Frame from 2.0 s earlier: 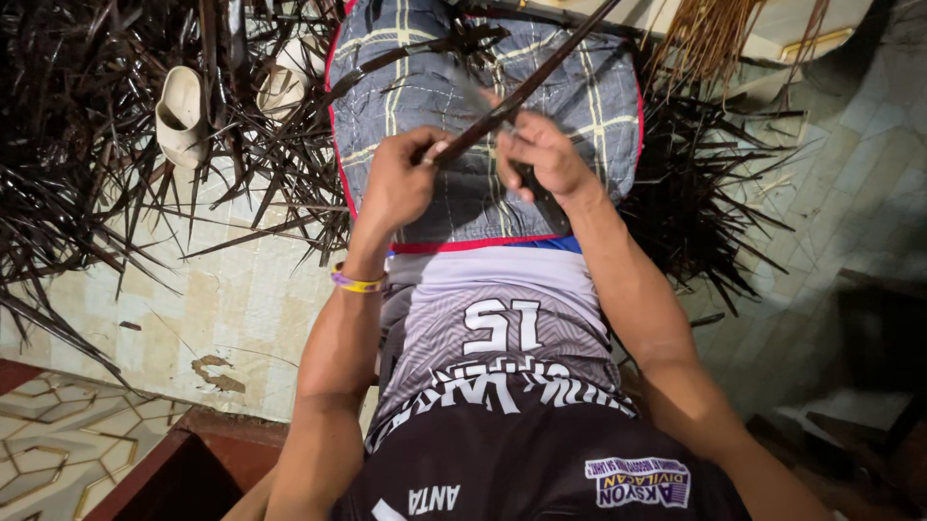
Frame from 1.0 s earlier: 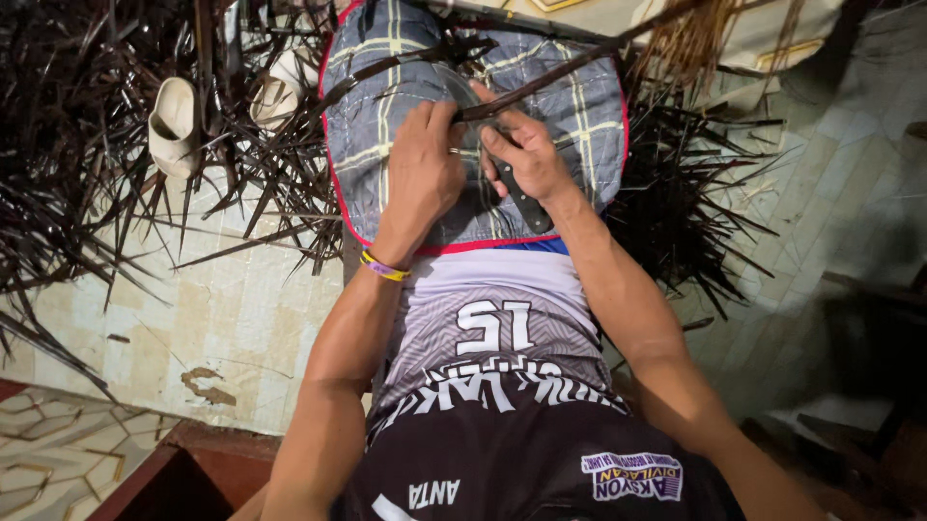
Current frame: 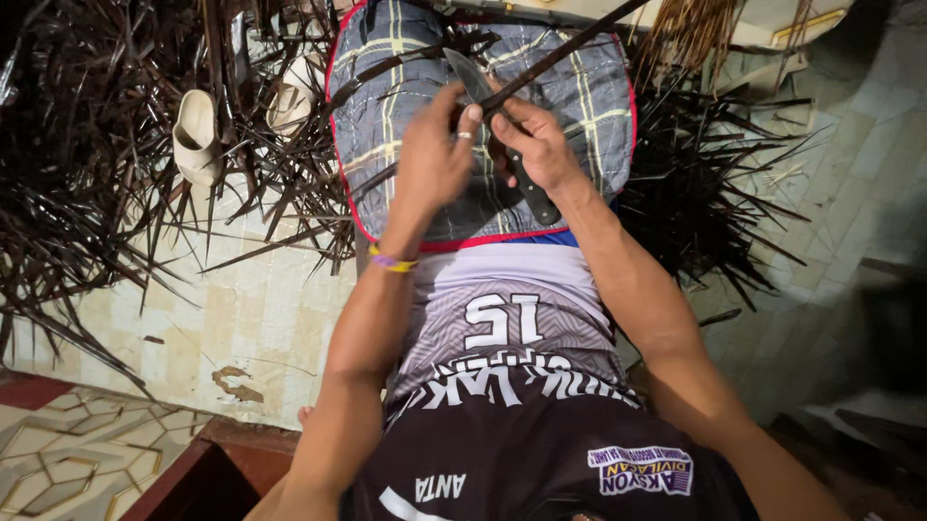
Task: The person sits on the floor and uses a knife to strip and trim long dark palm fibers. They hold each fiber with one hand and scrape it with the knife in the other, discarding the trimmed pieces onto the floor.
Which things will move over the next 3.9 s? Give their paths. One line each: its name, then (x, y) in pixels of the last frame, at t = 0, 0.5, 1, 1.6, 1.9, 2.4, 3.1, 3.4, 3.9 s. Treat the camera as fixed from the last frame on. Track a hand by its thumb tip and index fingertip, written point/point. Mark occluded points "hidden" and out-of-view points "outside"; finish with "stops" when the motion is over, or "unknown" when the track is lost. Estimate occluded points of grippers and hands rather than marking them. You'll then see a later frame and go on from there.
black-handled knife: (505, 139) (541, 115) (552, 108) (561, 107) (506, 150) (517, 138) stops
long dark palm leaf strip: (507, 91) (489, 95) (434, 76) (446, 84) (453, 89) (405, 57) (363, 55) (368, 62) (365, 67)
left hand: (474, 109)/(471, 88) (389, 130)/(396, 158) (328, 141)/(339, 155) (239, 137)/(262, 140) (427, 116)/(430, 112) (345, 102)/(361, 115) (324, 99)/(324, 81) (281, 95)/(284, 64) (191, 194)/(127, 170)
right hand: (491, 120)/(480, 119) (538, 100)/(533, 57) (560, 80)/(556, 49) (573, 76)/(579, 42) (491, 144)/(467, 121) (491, 132)/(479, 111) (494, 127)/(485, 106) (496, 123)/(491, 109) (491, 136)/(481, 124)

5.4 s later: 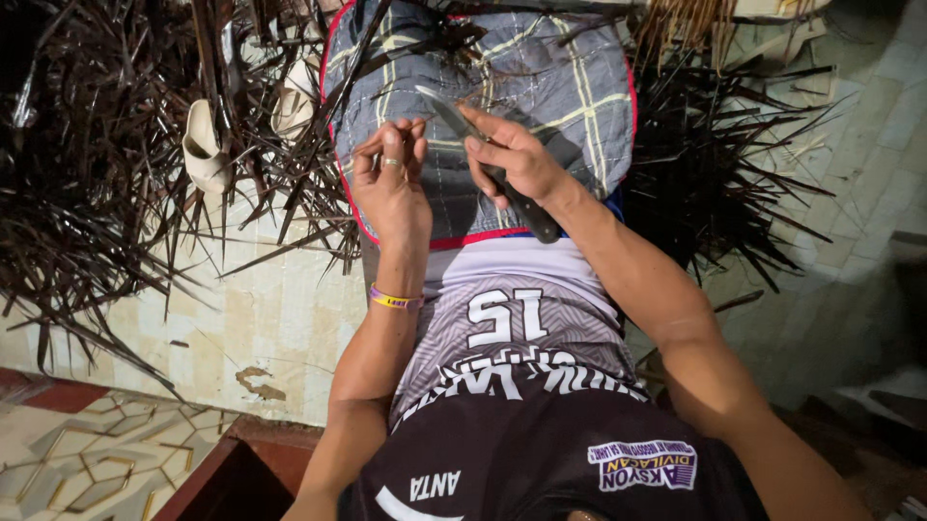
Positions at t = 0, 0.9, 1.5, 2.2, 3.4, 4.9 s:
black-handled knife: (487, 162) (488, 170) (537, 136) (508, 134) (488, 168) (494, 167)
thin tan palm midrib: (471, 98) (463, 109) (457, 103) (475, 85) (473, 117) (471, 110)
left hand: (390, 132)/(389, 127) (405, 144)/(410, 145) (369, 155)/(376, 154) (451, 106)/(440, 71) (434, 134)/(442, 134) (421, 143)/(430, 144)
right hand: (471, 140)/(451, 106) (466, 155)/(447, 101) (525, 100)/(515, 49) (497, 116)/(486, 69) (473, 149)/(462, 149) (479, 145)/(452, 111)

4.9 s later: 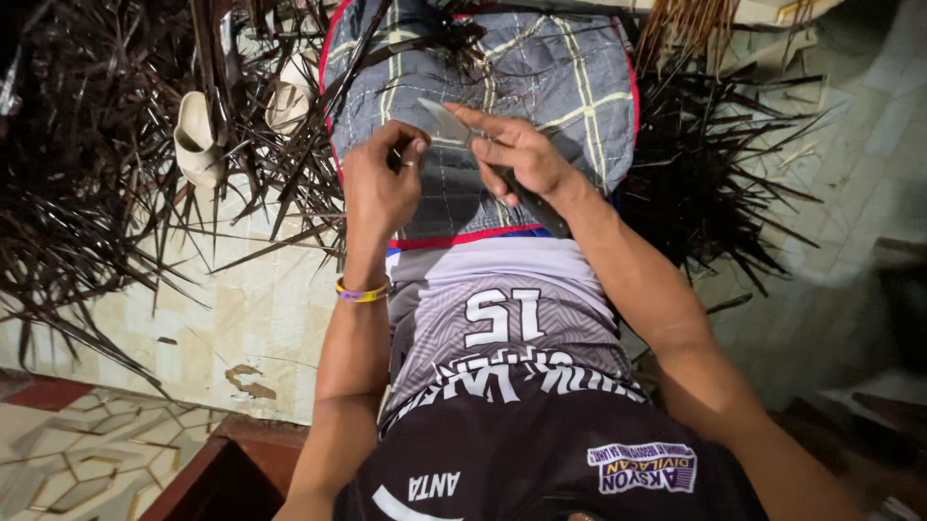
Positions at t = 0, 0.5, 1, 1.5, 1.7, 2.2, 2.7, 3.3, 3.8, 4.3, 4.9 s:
black-handled knife: (492, 166) (536, 131) (540, 136) (518, 145) (554, 121) (505, 158) (503, 155) (510, 170) (494, 171) (520, 144) (632, 118)
thin tan palm midrib: (471, 109) (462, 107) (448, 98) (462, 110) (459, 117) (457, 121) (483, 116) (471, 112) (476, 99) (480, 103) (682, 17)
left hand: (420, 140)/(429, 142) (383, 164)/(392, 165) (406, 152)/(409, 149) (426, 159)/(432, 173) (395, 162)/(396, 176) (411, 167)/(418, 167) (450, 139)/(461, 140) (437, 140)/(446, 150) (432, 137)/(438, 148) (411, 153)/(417, 158) (481, 119)/(459, 85)
right hand: (478, 144)/(451, 109) (524, 97)/(512, 55) (539, 86)/(512, 102) (501, 121)/(474, 103) (549, 77)/(529, 86) (485, 140)/(464, 99) (494, 137)/(472, 104) (481, 136)/(469, 127) (474, 158)/(458, 128) (495, 119)/(502, 125) (641, 66)/(634, 80)

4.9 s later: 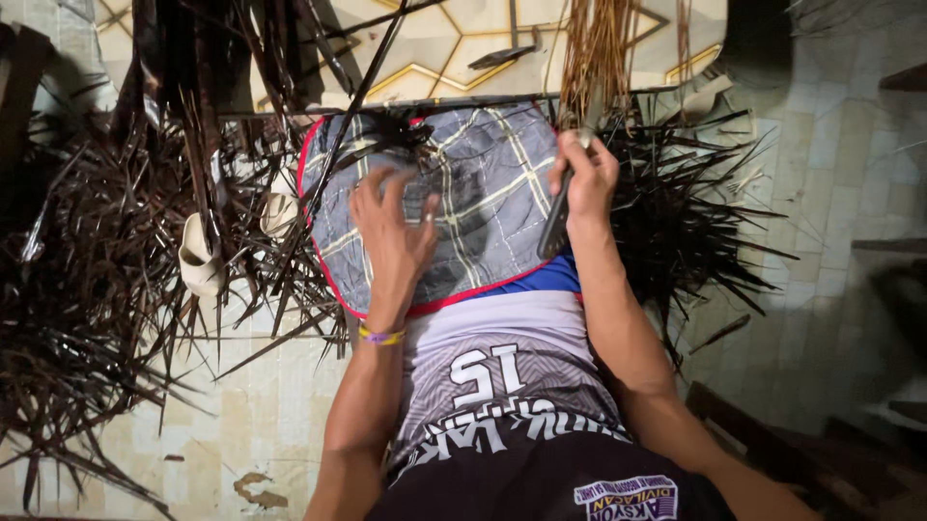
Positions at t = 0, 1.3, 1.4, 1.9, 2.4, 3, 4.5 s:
black-handled knife: (569, 177) (538, 165) (552, 158) (535, 186) (539, 193) stops
long dark palm leaf strip: (345, 127) (345, 127) (345, 127) (345, 127) (328, 148) (303, 174) hidden
thin tan palm midrib: (587, 94) (596, 67) hidden hidden hidden hidden hidden
left hand: (439, 199)/(415, 175) (397, 220)/(380, 206) (389, 219)/(374, 207) (365, 214)/(345, 207) (340, 191)/(317, 191) (314, 204)/(304, 197) (368, 105)/(363, 104)
right hand: (565, 135)/(563, 146) (512, 124)/(520, 111) (529, 123)/(560, 94) (500, 165)/(519, 138) (505, 172)/(518, 148) (511, 165)/(520, 146) (519, 162)/(522, 154)

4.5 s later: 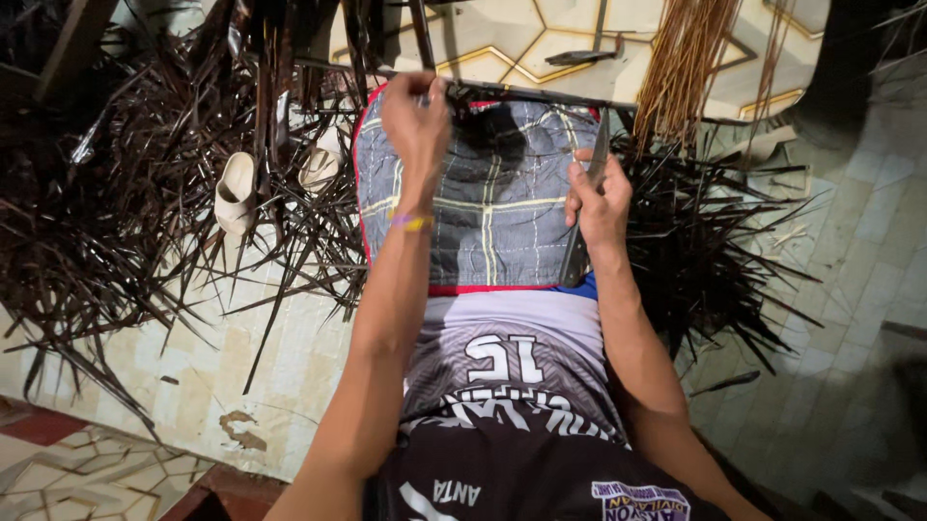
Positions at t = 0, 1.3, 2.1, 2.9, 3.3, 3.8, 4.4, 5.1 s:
black-handled knife: (587, 200) (515, 232) (512, 238) (512, 220) (509, 223) (510, 215) (531, 201) (570, 183)
wide dark palm leaf strip: (423, 41) (501, 124) (513, 139) (515, 153) (518, 145) (549, 138) (523, 155) (230, 189)
left hand: (437, 80)/(433, 77) (477, 192)/(480, 203) (471, 210)/(476, 220) (411, 223)/(417, 224) (410, 174)/(443, 163) (453, 189)/(463, 190) (410, 216)/(421, 221) (228, 243)/(233, 237)
right hand: (573, 165)/(577, 158) (496, 205)/(495, 219) (490, 212)/(488, 224) (491, 195)/(484, 151) (486, 195)/(477, 156) (493, 182)/(484, 173) (521, 172)/(511, 155) (587, 142)/(589, 120)

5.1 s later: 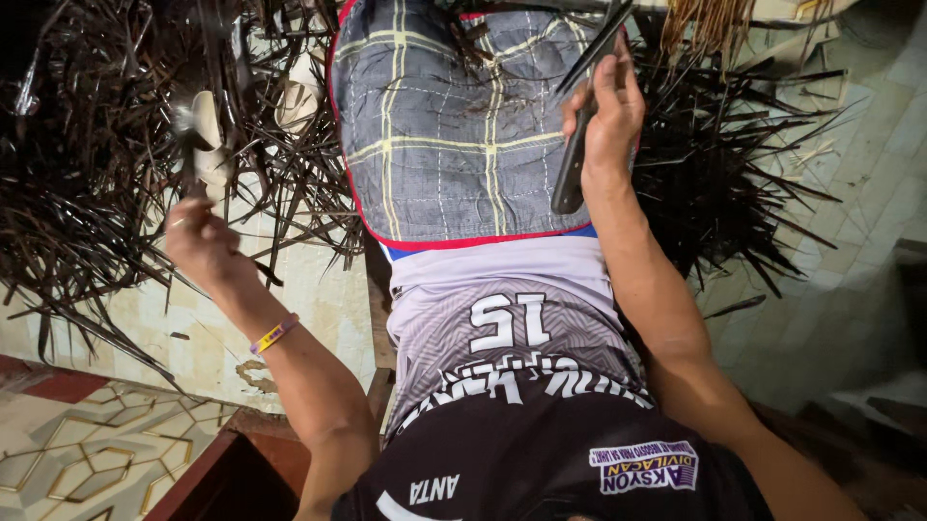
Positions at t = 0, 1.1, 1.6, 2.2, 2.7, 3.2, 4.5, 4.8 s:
black-handled knife: (585, 116) (501, 147) (502, 140) (494, 175) (500, 178) (490, 155) (507, 131) (506, 140)
wide dark palm leaf strip: (188, 145) (397, 62) (407, 65) (523, 72) (514, 65) (491, 59) (536, 60) (534, 70)
left hand: (199, 209)/(202, 202) (360, 114)/(375, 85) (423, 119)/(412, 80) (464, 150)/(467, 138) (460, 150)/(454, 146) (452, 148)/(451, 138) (483, 120)/(472, 89) (474, 119)/(472, 106)
right hand: (608, 63)/(610, 33) (490, 143)/(483, 143) (499, 136)/(483, 131) (490, 160)/(487, 184) (497, 160)/(497, 183) (490, 151)/(472, 125) (501, 125)/(494, 75) (494, 130)/(486, 129)

